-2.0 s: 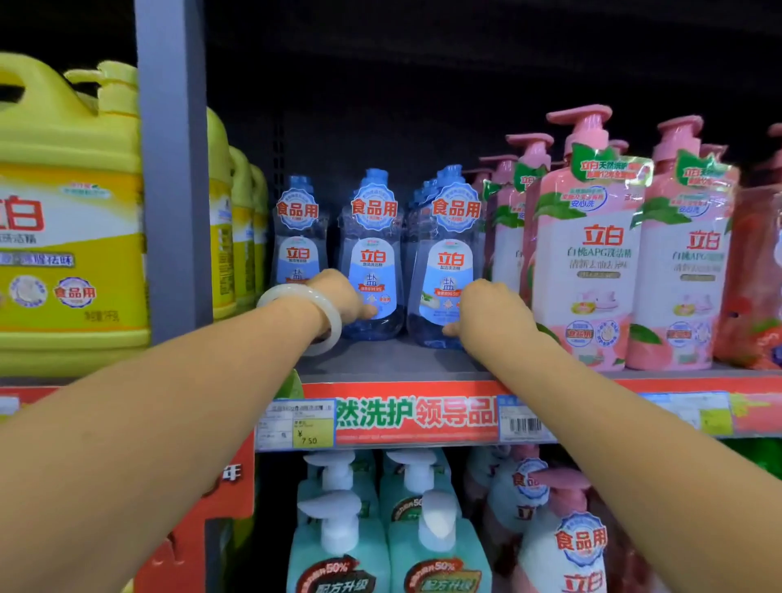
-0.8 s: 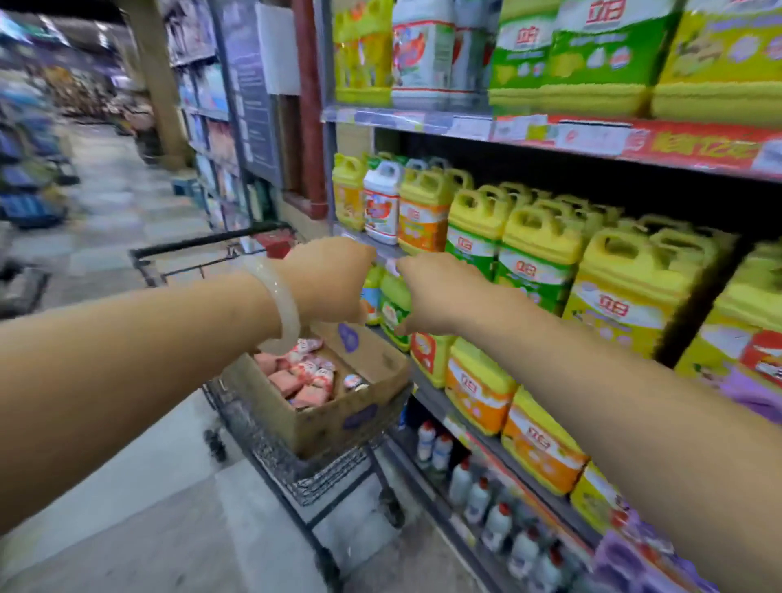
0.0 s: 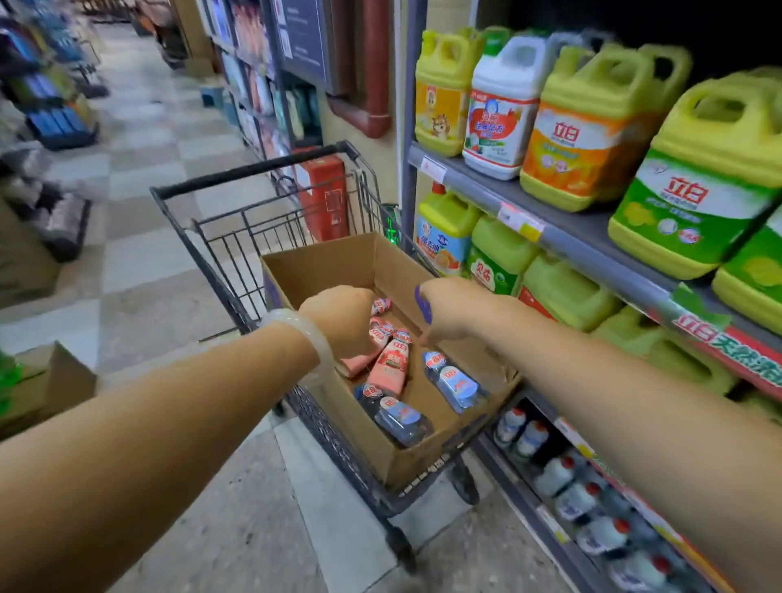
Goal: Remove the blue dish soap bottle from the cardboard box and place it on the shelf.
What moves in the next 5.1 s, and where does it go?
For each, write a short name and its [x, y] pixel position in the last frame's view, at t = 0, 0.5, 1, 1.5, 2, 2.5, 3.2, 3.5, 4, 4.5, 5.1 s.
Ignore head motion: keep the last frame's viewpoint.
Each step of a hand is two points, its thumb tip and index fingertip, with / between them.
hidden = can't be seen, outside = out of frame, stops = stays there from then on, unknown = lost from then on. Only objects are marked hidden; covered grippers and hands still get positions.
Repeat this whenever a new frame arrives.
blue dish soap bottle: [397, 416] [397, 416] [394, 431] [394, 432] [397, 428] [425, 308] [772, 308] hidden hidden hidden hidden
blue dish soap bottle: [455, 381] [455, 381] [451, 381] [433, 396] [430, 395] [465, 307] outside hidden hidden hidden hidden
left hand: [378, 341]/[370, 306] [401, 397]/[397, 393] [404, 405]/[386, 430] [418, 412]/[394, 435] [406, 416]/[400, 428] [429, 318]/[428, 315] [770, 362]/outside unknown
right hand: [418, 342]/[430, 314] [439, 374]/[438, 371] [440, 389]/[466, 376] [419, 403]/[451, 396] [418, 401]/[435, 410] [450, 325]/[457, 316] outside unknown

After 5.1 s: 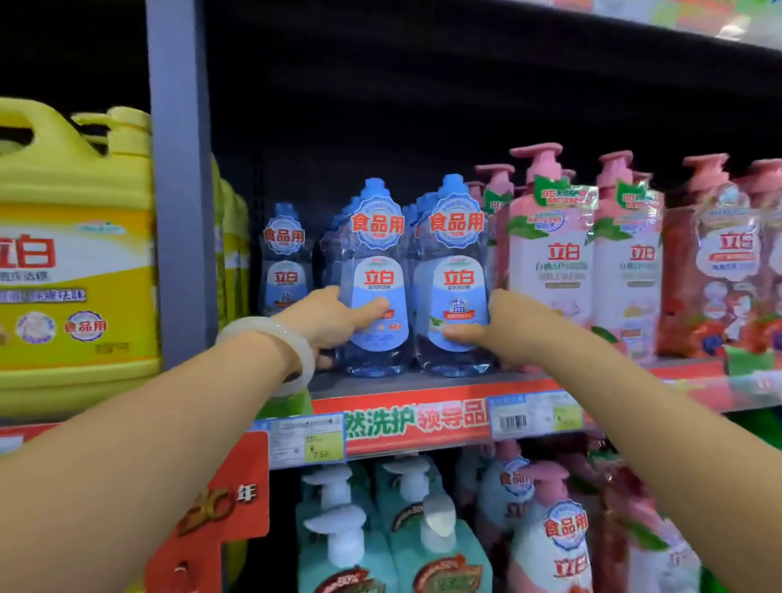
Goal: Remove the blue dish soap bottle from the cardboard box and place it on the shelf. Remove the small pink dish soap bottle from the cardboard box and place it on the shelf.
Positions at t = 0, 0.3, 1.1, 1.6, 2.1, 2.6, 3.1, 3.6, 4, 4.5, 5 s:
left hand: [390, 297]/[379, 307] [394, 310]/[373, 310] [388, 309]/[372, 309] [393, 328]/[351, 308] [171, 584]/[152, 472] unknown
right hand: [439, 331]/[476, 338] [443, 326]/[480, 310] [455, 333]/[497, 336] [458, 335]/[492, 332] [236, 505]/[232, 420] unknown

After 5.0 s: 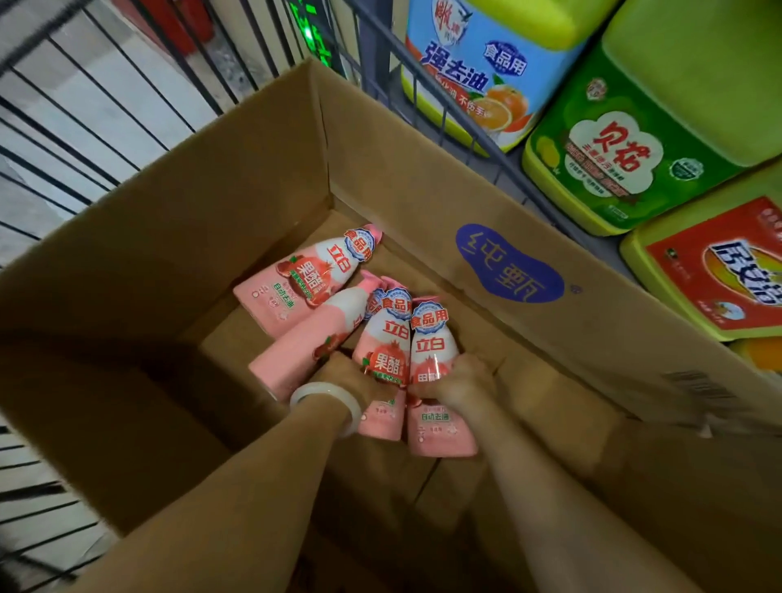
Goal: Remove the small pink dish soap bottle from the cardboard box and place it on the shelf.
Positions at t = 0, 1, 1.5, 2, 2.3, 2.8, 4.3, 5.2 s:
small pink dish soap pump bottle: [436, 377] [778, 476] hidden hidden hidden hidden hidden hidden
small pink dish soap pump bottle: [384, 361] [638, 388] hidden hidden hidden hidden hidden hidden
left hand: [403, 387]/[370, 363] [617, 530]/[650, 409] unknown
right hand: [402, 392]/[435, 373] [748, 561]/outside unknown

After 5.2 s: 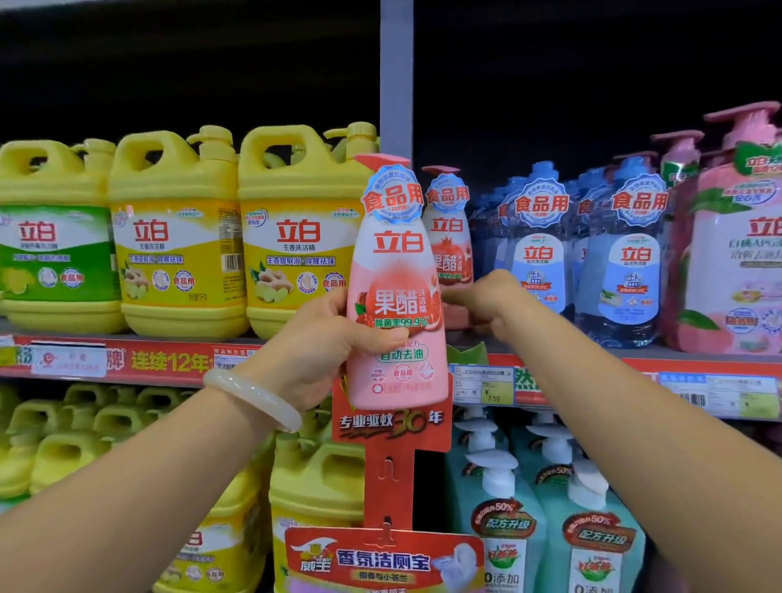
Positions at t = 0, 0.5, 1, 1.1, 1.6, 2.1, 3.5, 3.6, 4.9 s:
small pink dish soap pump bottle: [396, 291] [391, 292] [385, 293] [385, 293] [447, 251] [479, 249] [460, 253] stops
left hand: [410, 344]/[407, 304] [407, 346]/[404, 307] [400, 347]/[400, 309] [400, 347]/[399, 309] [460, 308]/[456, 274] [487, 296]/[460, 265] [453, 296]/[415, 255] [454, 296]/[417, 254] [391, 354]/[375, 306]
right hand: [427, 286]/[455, 295] [419, 305]/[414, 300] [427, 321]/[431, 294] [428, 323]/[433, 293] [480, 244]/[469, 274] [479, 321]/[485, 273] [467, 311]/[484, 299] [470, 311]/[485, 299] [446, 328]/[462, 299]

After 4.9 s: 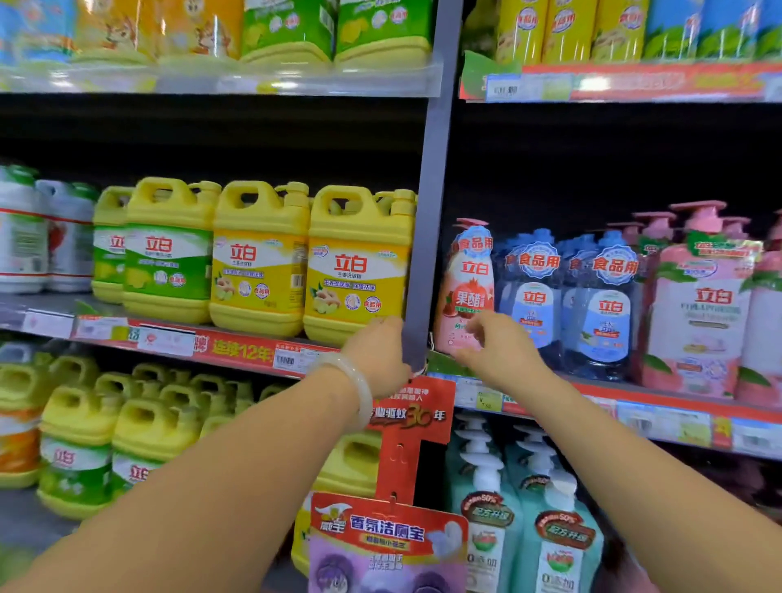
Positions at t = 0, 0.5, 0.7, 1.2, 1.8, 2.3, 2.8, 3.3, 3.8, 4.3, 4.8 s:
small pink dish soap pump bottle: hidden hidden hidden outside outside outside outside outside outside outside [371, 375]
small pink dish soap pump bottle: hidden hidden outside outside outside outside outside outside outside outside [507, 390]
left hand: [408, 362]/[399, 326] outside outside outside outside outside outside outside outside outside [388, 444]/[402, 394]
right hand: [452, 348]/[466, 328] outside outside outside outside outside outside outside outside outside [459, 425]/[500, 383]

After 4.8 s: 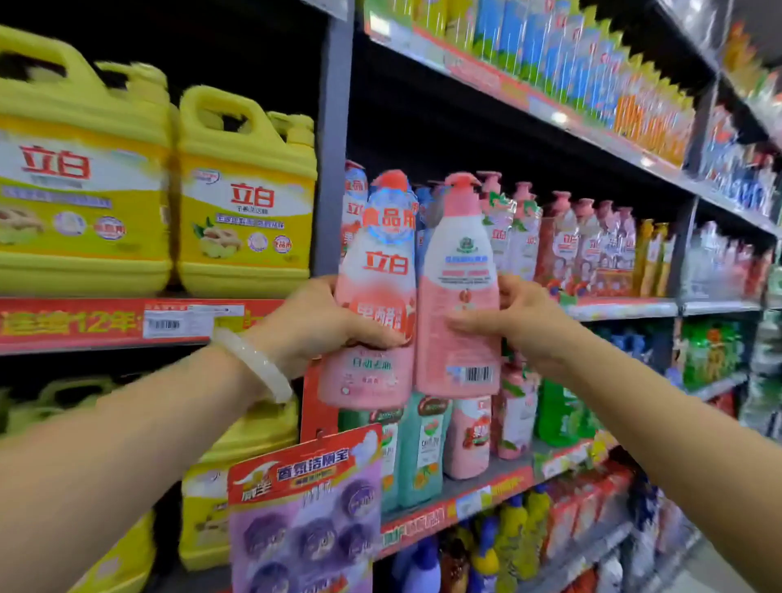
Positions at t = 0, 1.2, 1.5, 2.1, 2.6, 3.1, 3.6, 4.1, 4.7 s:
small pink dish soap pump bottle: [375, 300] [374, 229] [383, 228] [387, 229] [391, 228] [391, 228] [386, 229] [377, 227] [366, 226]
small pink dish soap pump bottle: [459, 296] [419, 236] [418, 237] [418, 237] [448, 215] [451, 229] [416, 237] [414, 238] [404, 239]
left hand: [401, 353]/[391, 314] [388, 252]/[349, 223] [373, 250]/[386, 199] [364, 270]/[367, 209] [457, 275]/[417, 224] [462, 261]/[444, 235] [396, 258]/[365, 186] [383, 249]/[370, 186] [376, 269]/[380, 215]
right hand: [449, 324]/[455, 292] [413, 250]/[414, 240] [417, 264]/[413, 251] [421, 265]/[418, 242] [430, 243]/[448, 229] [453, 245]/[444, 227] [411, 251]/[413, 237] [411, 253]/[411, 240] [396, 275]/[409, 252]

